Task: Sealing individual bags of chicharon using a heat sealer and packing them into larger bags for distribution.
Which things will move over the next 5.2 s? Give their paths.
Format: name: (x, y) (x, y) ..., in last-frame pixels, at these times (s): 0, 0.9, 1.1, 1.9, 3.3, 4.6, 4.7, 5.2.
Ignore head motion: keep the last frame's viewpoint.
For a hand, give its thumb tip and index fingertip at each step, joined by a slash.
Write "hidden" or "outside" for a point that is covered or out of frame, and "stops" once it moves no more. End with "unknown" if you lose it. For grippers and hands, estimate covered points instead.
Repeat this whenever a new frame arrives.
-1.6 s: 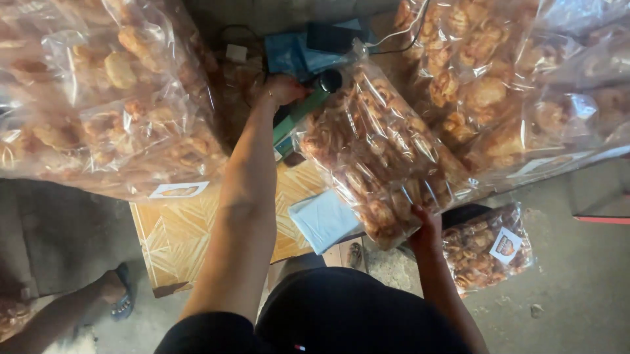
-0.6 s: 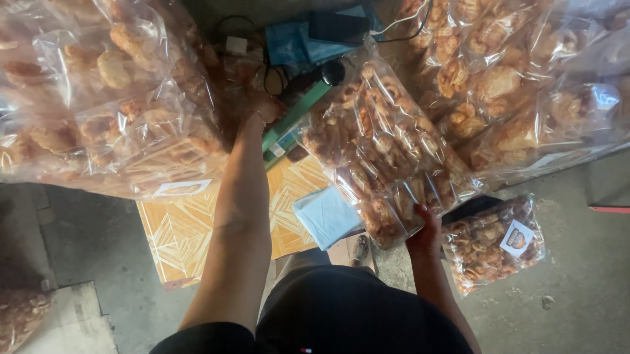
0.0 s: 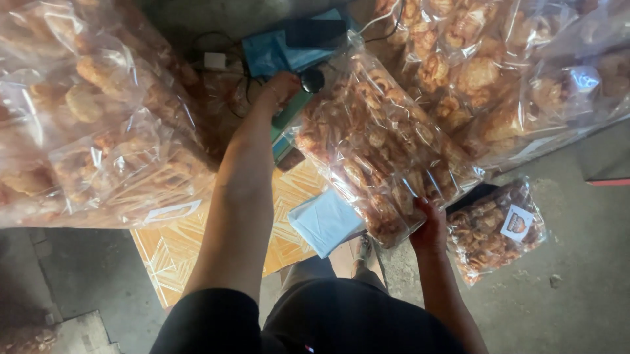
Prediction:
labelled clear bag of chicharon: (379, 148) (382, 145) (385, 145) (384, 145) (385, 150) (584, 283) (540, 272) (520, 233)
green heat sealer: (292, 118) (292, 118) (299, 114) hidden hidden (265, 116) stops
left hand: (303, 85)/(301, 92) (353, 22)/(342, 20) (354, 45)/(336, 41) (323, 50)/(312, 41) (328, 42)/(304, 23) (581, 273)/(572, 252) (543, 262)/(533, 253) (517, 225)/(496, 202)
right hand: (418, 198)/(422, 194) (420, 195)/(423, 176) (422, 197)/(422, 183) (418, 197)/(418, 179) (411, 191)/(420, 179) (606, 345)/outside (557, 311)/(561, 308) (524, 255)/(534, 265)

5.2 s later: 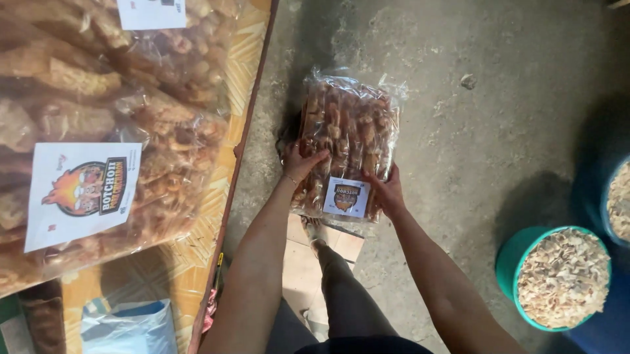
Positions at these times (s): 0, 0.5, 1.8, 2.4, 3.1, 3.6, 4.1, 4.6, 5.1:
labelled clear bag of chicharon: (346, 149) (340, 160) stops
labelled clear bag of chicharon: (84, 162) (84, 162) (91, 205) (113, 307) outside outside outside (139, 318) (159, 308)
left hand: (331, 153)/(307, 141) (234, 164)/(187, 138) outside outside outside unknown
right hand: (361, 172)/(387, 159) (316, 106)/(324, 86) (67, 100)/(38, 103) outside outside outside outside outside (22, 278)/(13, 261)

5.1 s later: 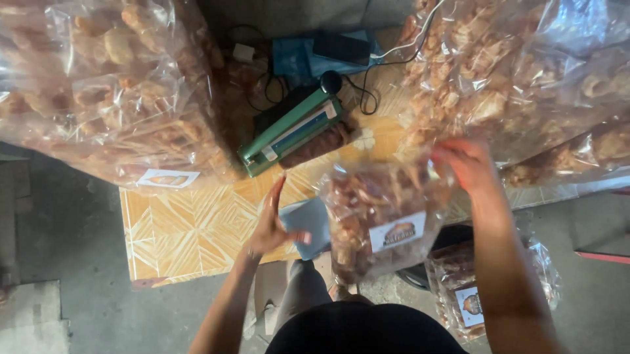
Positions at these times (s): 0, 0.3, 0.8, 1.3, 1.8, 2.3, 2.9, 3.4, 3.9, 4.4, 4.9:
labelled clear bag of chicharon: (386, 216) (434, 220) (441, 226) (394, 203) (369, 174) (365, 175) (361, 177) (361, 175) (355, 173) (359, 179) (357, 173)
light blue pack of plastic bags: (307, 226) (329, 215) (325, 213) stops
left hand: (312, 231)/(280, 171) (330, 246)/(310, 210) (379, 250)/(349, 181) (319, 143)/(317, 145) (289, 136)/(290, 138) (286, 109)/(279, 116) (302, 110)/(291, 118) (279, 115)/(275, 117) (311, 102)/(301, 108) (371, 38)/(350, 31) (362, 61)/(353, 49)
right hand: (431, 148)/(437, 139) (509, 182)/(515, 174) (509, 169)/(508, 161) (383, 104)/(388, 98) (353, 89)/(359, 83) (343, 89)/(342, 83) (337, 89)/(334, 82) (337, 90)/(336, 84) (330, 91)/(330, 84) (338, 89)/(341, 91) (342, 89)/(345, 90)

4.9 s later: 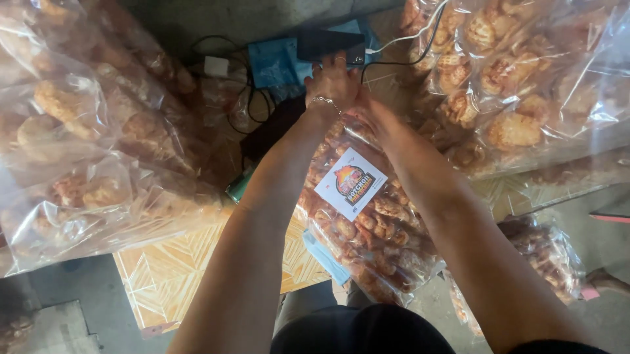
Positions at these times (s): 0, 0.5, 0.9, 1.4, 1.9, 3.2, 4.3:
labelled clear bag of chicharon: (362, 206) (366, 209) (367, 210) (368, 211) (419, 338) (229, 337) (360, 348)
left hand: (356, 72)/(343, 57) (345, 67)/(343, 50) (343, 67)/(342, 50) (346, 57)/(348, 28) outside outside outside/(275, 353)
right hand: (336, 110)/(338, 111) (390, 151)/(390, 148) (336, 127)/(336, 122) (337, 108)/(334, 100) (513, 234)/(513, 220) outside/(202, 338) (443, 341)/(429, 325)

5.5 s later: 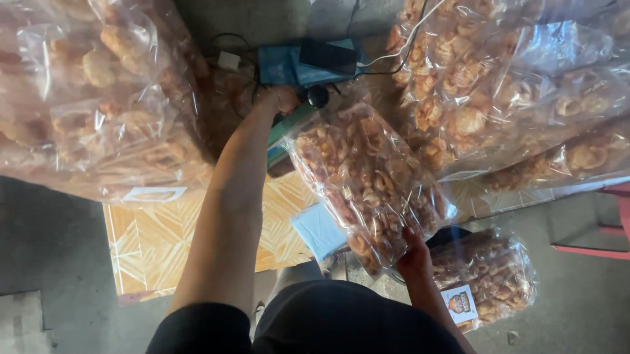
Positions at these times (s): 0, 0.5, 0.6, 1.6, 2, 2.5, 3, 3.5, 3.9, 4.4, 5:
green heat sealer: (290, 128) (290, 128) (290, 128) (290, 128) (290, 128) (290, 128) (290, 128) (287, 137) (269, 140) stops
left hand: (294, 119)/(300, 116) (282, 127)/(278, 129) (289, 125)/(277, 126) (283, 127)/(279, 118) (272, 125)/(265, 119) (272, 120)/(264, 119) (270, 103)/(262, 107) (349, 71)/(334, 68) (337, 64)/(325, 57) (336, 62)/(325, 43) (334, 78)/(321, 71)
right hand: (405, 228)/(403, 226) (404, 221)/(397, 215) (401, 221)/(395, 214) (402, 217)/(398, 211) (399, 217)/(397, 210) (400, 217)/(395, 212) (403, 217)/(403, 209) (403, 226)/(402, 210) (401, 225)/(399, 215) (400, 224)/(395, 211) (395, 223)/(394, 209)

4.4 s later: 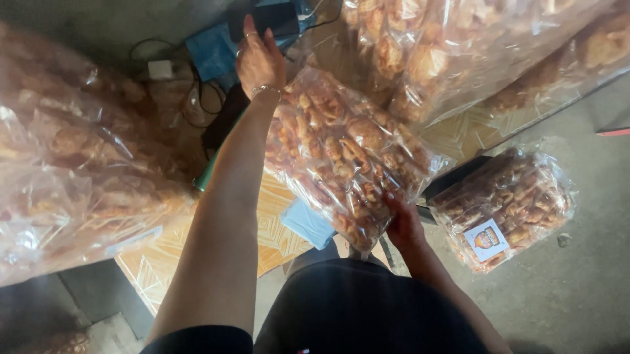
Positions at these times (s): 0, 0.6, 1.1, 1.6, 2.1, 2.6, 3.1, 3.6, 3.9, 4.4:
labelled clear bag of chicharon: (345, 155) (343, 165) (360, 180) outside outside (549, 230) (555, 233) (524, 274) stops
labelled clear bag of chicharon: (79, 216) (79, 216) (79, 216) (79, 216) (79, 216) (79, 216) (79, 216) (79, 216) (79, 216) (92, 219)
green heat sealer: (224, 148) (234, 146) (240, 145) stops
left hand: (269, 36)/(248, 19) (279, 51)/(264, 47) (234, 29)/(210, 9) (444, 243)/(510, 245) outside/(622, 245) (511, 229)/(489, 196) (496, 210)/(487, 184) (344, 258)/(330, 249) (70, 245)/outside (9, 288)/(10, 294)
right hand: (387, 199)/(382, 184) (380, 202)/(377, 184) (401, 219)/(402, 189) outside (628, 297)/(621, 279) (533, 247)/(536, 249) (561, 264)/(563, 266) (415, 222)/(419, 205) (112, 197)/(116, 184) (16, 260)/(4, 251)

